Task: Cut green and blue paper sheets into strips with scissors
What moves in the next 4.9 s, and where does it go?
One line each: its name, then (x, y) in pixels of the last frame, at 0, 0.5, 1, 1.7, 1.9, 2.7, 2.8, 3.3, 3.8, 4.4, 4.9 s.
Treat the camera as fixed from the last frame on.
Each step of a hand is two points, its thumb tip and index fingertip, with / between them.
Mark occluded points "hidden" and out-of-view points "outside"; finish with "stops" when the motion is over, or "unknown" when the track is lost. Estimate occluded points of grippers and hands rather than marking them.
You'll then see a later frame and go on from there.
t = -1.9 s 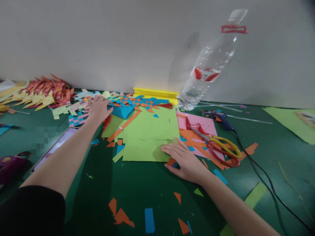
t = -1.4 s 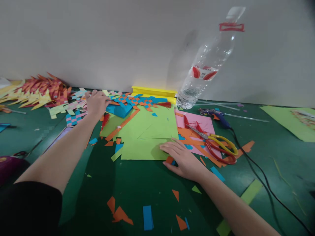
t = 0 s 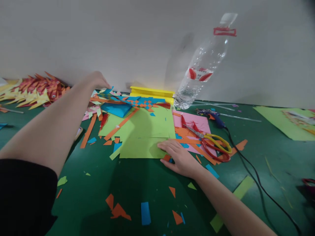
blue and orange woven paper fish: (135, 101) (136, 101) (133, 103) (130, 106) (129, 104) (130, 89) (130, 89) (131, 90) stops
left hand: (110, 88)/(106, 87) (113, 82)/(109, 76) (114, 79)/(109, 81) (114, 82)/(111, 82) (112, 80)/(109, 81) (109, 72)/(106, 67) (111, 72)/(108, 67) (114, 78)/(111, 80) (110, 67)/(109, 63) (129, 133)/(133, 130) (128, 140)/(133, 141)
right hand: (161, 160)/(155, 148) (161, 160)/(155, 148) (161, 160)/(156, 148) (140, 123)/(142, 117) (136, 120)/(137, 111) (152, 84)/(151, 86) (153, 83)/(153, 85) (155, 80)/(153, 83) (158, 80)/(155, 79) (166, 126)/(163, 124) (161, 105)/(159, 101)

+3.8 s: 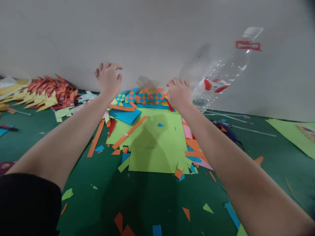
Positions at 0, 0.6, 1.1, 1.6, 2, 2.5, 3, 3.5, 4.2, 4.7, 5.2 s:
left hand: (122, 74)/(121, 69) (140, 145)/(144, 142) (138, 152)/(143, 153) (139, 152)/(144, 155) (140, 153)/(143, 156) (141, 165)/(142, 167) (141, 186)/(129, 181) (123, 223)/(128, 212) (140, 171)/(142, 159) (138, 168)/(135, 166) (136, 166)/(137, 165)
right hand: (170, 89)/(166, 87) (177, 138)/(173, 135) (170, 114)/(168, 109) (168, 110)/(171, 107) (172, 142)/(171, 140) (165, 174)/(161, 172) (166, 174)/(163, 174) (164, 175)/(160, 174) (166, 172)/(160, 166) (162, 173)/(158, 162) (165, 170)/(161, 173)

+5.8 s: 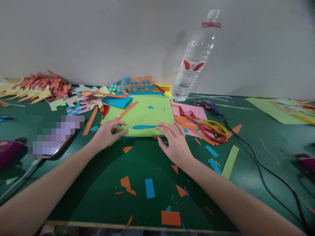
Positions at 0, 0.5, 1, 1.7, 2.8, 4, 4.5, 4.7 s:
rectangular green paper piece: (144, 132) (143, 130) (140, 126) (143, 131) (140, 135) (135, 129) (140, 134) (136, 130)
left hand: (128, 130)/(125, 127) (121, 124)/(121, 123) (111, 117)/(111, 113) (130, 134)/(125, 113) (126, 132)/(130, 133) (119, 125)/(121, 125) (126, 133)/(128, 138) (119, 125)/(120, 126)
right hand: (160, 135)/(154, 129) (160, 135)/(156, 133) (162, 129)/(164, 133) (164, 127)/(169, 133) (154, 145)/(160, 127) (163, 132)/(162, 133) (154, 142)/(152, 140) (160, 134)/(158, 137)

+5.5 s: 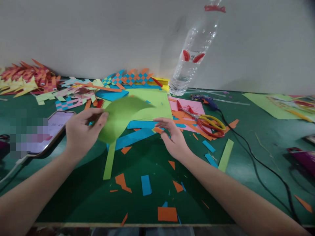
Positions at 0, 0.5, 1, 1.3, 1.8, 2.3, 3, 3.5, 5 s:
rectangular green paper piece: (121, 117) (138, 136) (141, 146) (137, 139) (135, 141) (136, 153) (139, 150) (138, 150) (125, 124)
left hand: (106, 115)/(106, 115) (125, 132)/(123, 133) (134, 142)/(126, 147) (129, 137)/(122, 140) (132, 137)/(123, 141) (134, 146)/(134, 145) (133, 143)/(137, 139) (134, 143)/(128, 149) (119, 121)/(117, 115)
right hand: (162, 132)/(155, 122) (144, 146)/(147, 131) (147, 137)/(148, 135) (155, 129)/(157, 132) (151, 133)/(154, 128) (143, 146)/(145, 132) (151, 135)/(156, 119) (154, 132)/(161, 117) (154, 131)/(152, 128)

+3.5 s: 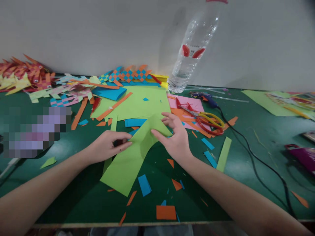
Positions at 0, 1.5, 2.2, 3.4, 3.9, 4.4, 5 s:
rectangular green paper piece: (136, 148) (123, 122) (124, 116) (145, 135) (141, 136) stops
left hand: (132, 142)/(126, 148) (116, 119)/(114, 113) (125, 126)/(117, 110) (121, 129)/(117, 111) (141, 160)/(142, 130) (140, 158)/(139, 131) (135, 145)/(135, 132)
right hand: (152, 130)/(160, 115) (153, 129)/(151, 126) (148, 134)/(149, 121) (161, 125)/(157, 124) (140, 160)/(136, 132) (146, 147)/(146, 123) (150, 140)/(149, 126)

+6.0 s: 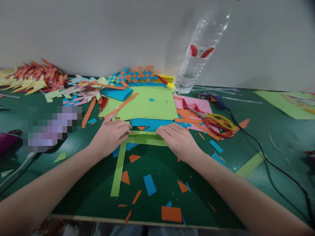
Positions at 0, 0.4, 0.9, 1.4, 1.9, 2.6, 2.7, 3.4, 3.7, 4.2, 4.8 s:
left hand: (127, 131)/(128, 137) (124, 130)/(125, 137) (126, 131)/(126, 138) (138, 142)/(137, 128) (136, 142)/(136, 134) (137, 141)/(139, 126) (137, 141)/(140, 125) (136, 142)/(135, 139) (136, 141)/(132, 142) (132, 136)/(137, 133) (127, 128)/(134, 127)
right hand: (165, 133)/(157, 135) (168, 130)/(162, 134) (155, 140)/(154, 127) (155, 139)/(153, 132) (155, 140)/(155, 140) (153, 142)/(152, 126) (153, 141)/(152, 124) (153, 142)/(153, 140) (154, 142)/(153, 141) (154, 141)/(153, 130) (155, 138)/(150, 128)

